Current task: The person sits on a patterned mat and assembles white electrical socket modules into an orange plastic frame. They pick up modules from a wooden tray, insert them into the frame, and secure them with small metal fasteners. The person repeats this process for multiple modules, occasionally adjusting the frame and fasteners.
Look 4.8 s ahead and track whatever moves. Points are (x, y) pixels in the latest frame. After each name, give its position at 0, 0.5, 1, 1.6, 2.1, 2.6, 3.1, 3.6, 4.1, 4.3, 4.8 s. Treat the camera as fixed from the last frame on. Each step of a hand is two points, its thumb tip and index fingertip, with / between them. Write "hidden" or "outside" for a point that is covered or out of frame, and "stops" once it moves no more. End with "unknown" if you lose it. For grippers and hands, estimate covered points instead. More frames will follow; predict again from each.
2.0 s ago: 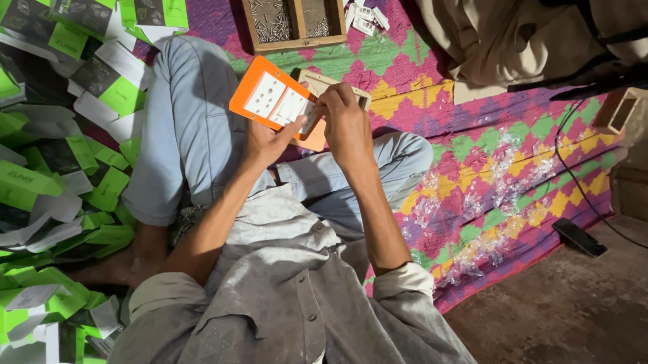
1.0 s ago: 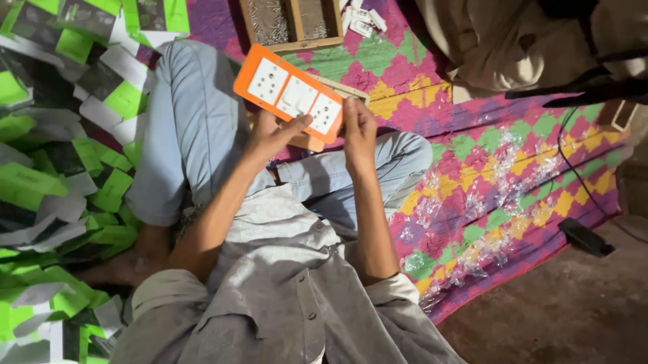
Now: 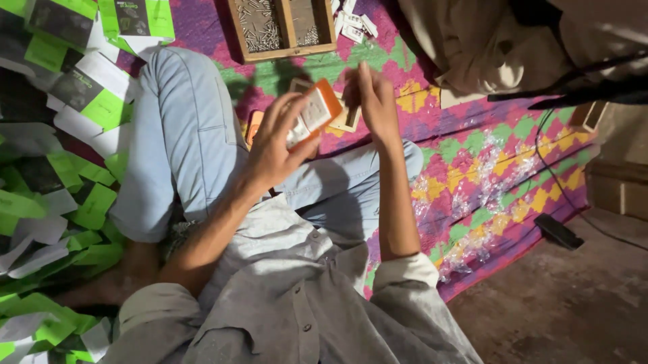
orange faceplate with white sockets: (310, 114) (255, 98) (253, 94) (270, 103) (287, 124) (286, 126) (285, 126) (282, 121) (285, 123) (280, 121) (281, 120)
left hand: (317, 141)/(306, 99) (238, 85)/(257, 69) (229, 80)/(260, 68) (247, 88)/(274, 80) (267, 106)/(299, 110) (263, 105)/(298, 110) (261, 103)/(295, 103) (258, 100)/(291, 101) (261, 101)/(295, 103) (254, 100)/(288, 98) (253, 99)/(286, 96)
right hand: (359, 66)/(343, 84) (306, 31)/(301, 27) (317, 30)/(315, 30) (317, 85)/(318, 78) (311, 107)/(309, 95) (307, 107)/(306, 98) (306, 105)/(307, 96) (302, 101)/(308, 94) (302, 115)/(313, 101) (295, 123)/(300, 109) (295, 123)/(306, 97)

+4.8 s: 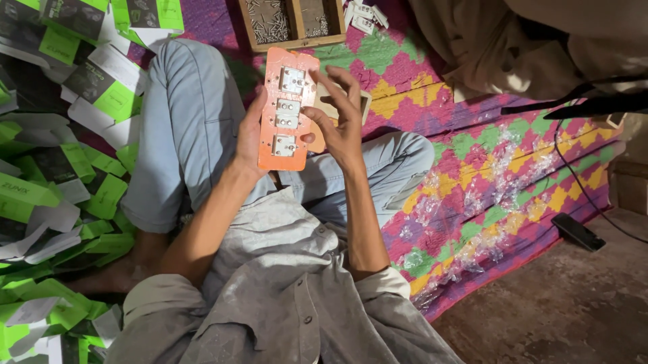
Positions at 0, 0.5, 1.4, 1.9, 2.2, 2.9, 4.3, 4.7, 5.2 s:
left hand: (260, 88)/(293, 85) (260, 88)/(293, 84) (294, 101)/(291, 95) (285, 91)/(279, 83) (284, 92)/(277, 82) (292, 97)/(281, 85) (291, 100)/(279, 84) (292, 103)/(280, 86) (289, 100)/(279, 90)
right hand: (302, 114)/(314, 87) (303, 111)/(315, 92) (311, 118)/(316, 105) (260, 9)/(252, 1) (261, 10)/(258, 2) (327, 92)/(323, 85) (300, 99)/(297, 91) stops

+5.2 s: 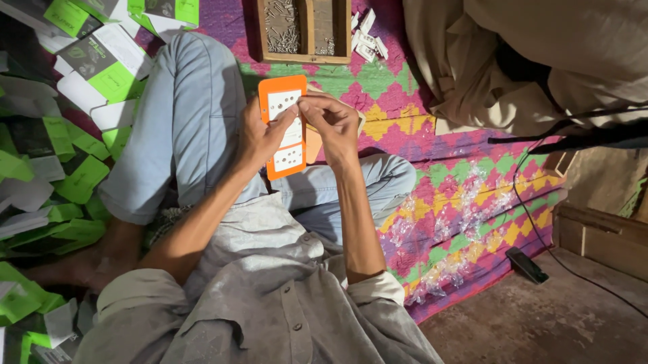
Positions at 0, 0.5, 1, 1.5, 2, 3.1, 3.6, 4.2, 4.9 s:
orange faceplate with white sockets: (285, 127) (284, 128) (284, 125) (290, 129) (305, 131) (343, 168) (271, 72) (263, 57) (283, 63)
left hand: (294, 109)/(286, 99) (294, 109)/(286, 99) (293, 107)/(285, 96) (295, 109)/(290, 100) (308, 122)/(279, 80) (336, 197)/(329, 135) (245, 99)/(286, 91) (231, 70)/(281, 72) (257, 67)/(285, 66)
right hand: (306, 108)/(304, 100) (307, 109)/(305, 100) (305, 110)/(304, 103) (310, 107)/(316, 103) (327, 143)/(314, 140) (374, 148)/(364, 164) (334, 44)/(333, 38) (322, 25)/(322, 24) (324, 73)/(323, 68)

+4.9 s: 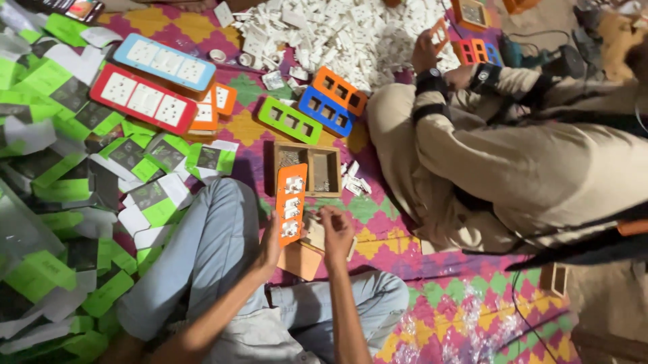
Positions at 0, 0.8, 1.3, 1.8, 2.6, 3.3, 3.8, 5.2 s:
orange faceplate with white sockets: (292, 204) (304, 231) (302, 228) (303, 231) (306, 231) (308, 229) stops
left hand: (272, 208)/(293, 206) (286, 225)/(307, 225) (281, 222)/(305, 226) (283, 225)/(305, 228) (287, 224)/(313, 223) (292, 230)/(303, 227) (290, 230)/(305, 226) (284, 224)/(314, 224)
right hand: (323, 210)/(322, 207) (316, 253)/(315, 248) (313, 256)/(314, 250) (315, 256)/(316, 251) (317, 259)/(316, 253) (316, 258)/(316, 252) (316, 256)/(319, 254) (312, 262)/(318, 254)

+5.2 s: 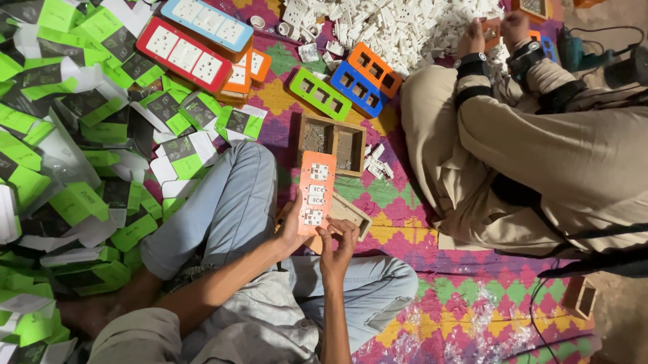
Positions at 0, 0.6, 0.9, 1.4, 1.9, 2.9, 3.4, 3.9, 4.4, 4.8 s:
orange faceplate with white sockets: (316, 194) (316, 193) (316, 194) (317, 195) (317, 195) (347, 220) (342, 227) (337, 229) (334, 230) (342, 249)
left hand: (298, 187)/(327, 194) (297, 186)/(325, 191) (297, 188)/(325, 191) (297, 188)/(326, 192) (295, 187)/(325, 190) (333, 252)/(323, 211) (331, 233)/(329, 231) (332, 234)/(319, 233) (324, 223)/(321, 230) (328, 267)/(329, 263)
right hand: (320, 228)/(326, 222) (318, 229)/(327, 220) (318, 229)/(325, 221) (318, 230)/(326, 223) (318, 231)/(325, 223) (347, 239)/(351, 225) (350, 247)/(346, 234) (342, 250)/(343, 234) (341, 249)/(339, 237) (325, 279)/(347, 252)

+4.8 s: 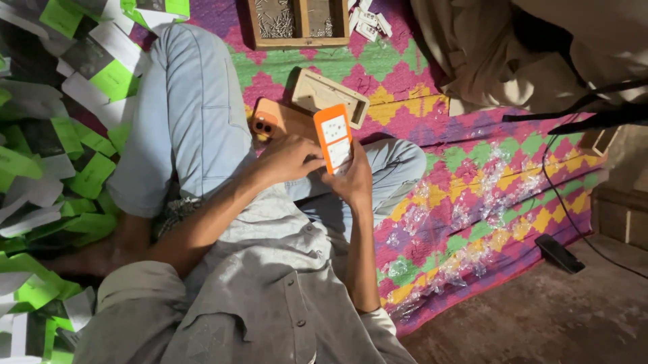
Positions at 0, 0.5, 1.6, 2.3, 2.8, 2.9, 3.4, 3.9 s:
orange faceplate with white sockets: (335, 140) (327, 100) (324, 93) (328, 92) (324, 90) (326, 94) (290, 35) outside
wooden switchboard base box: (328, 111) (328, 111) (325, 116) (331, 113) (325, 111) (328, 114) (305, 59) outside
left hand: (322, 164)/(323, 158) (317, 159)/(302, 151) (303, 103)/(325, 65) (302, 90)/(320, 58) (299, 107)/(310, 62) (304, 115)/(307, 64) (286, 86)/(250, 46) outside
right hand: (322, 175)/(342, 141) (331, 130)/(338, 82) (326, 116)/(349, 81) (328, 113)/(370, 71) (354, 89)/(374, 68) (366, 85)/(378, 71) (373, 89)/(371, 87) (362, 90)/(357, 93)

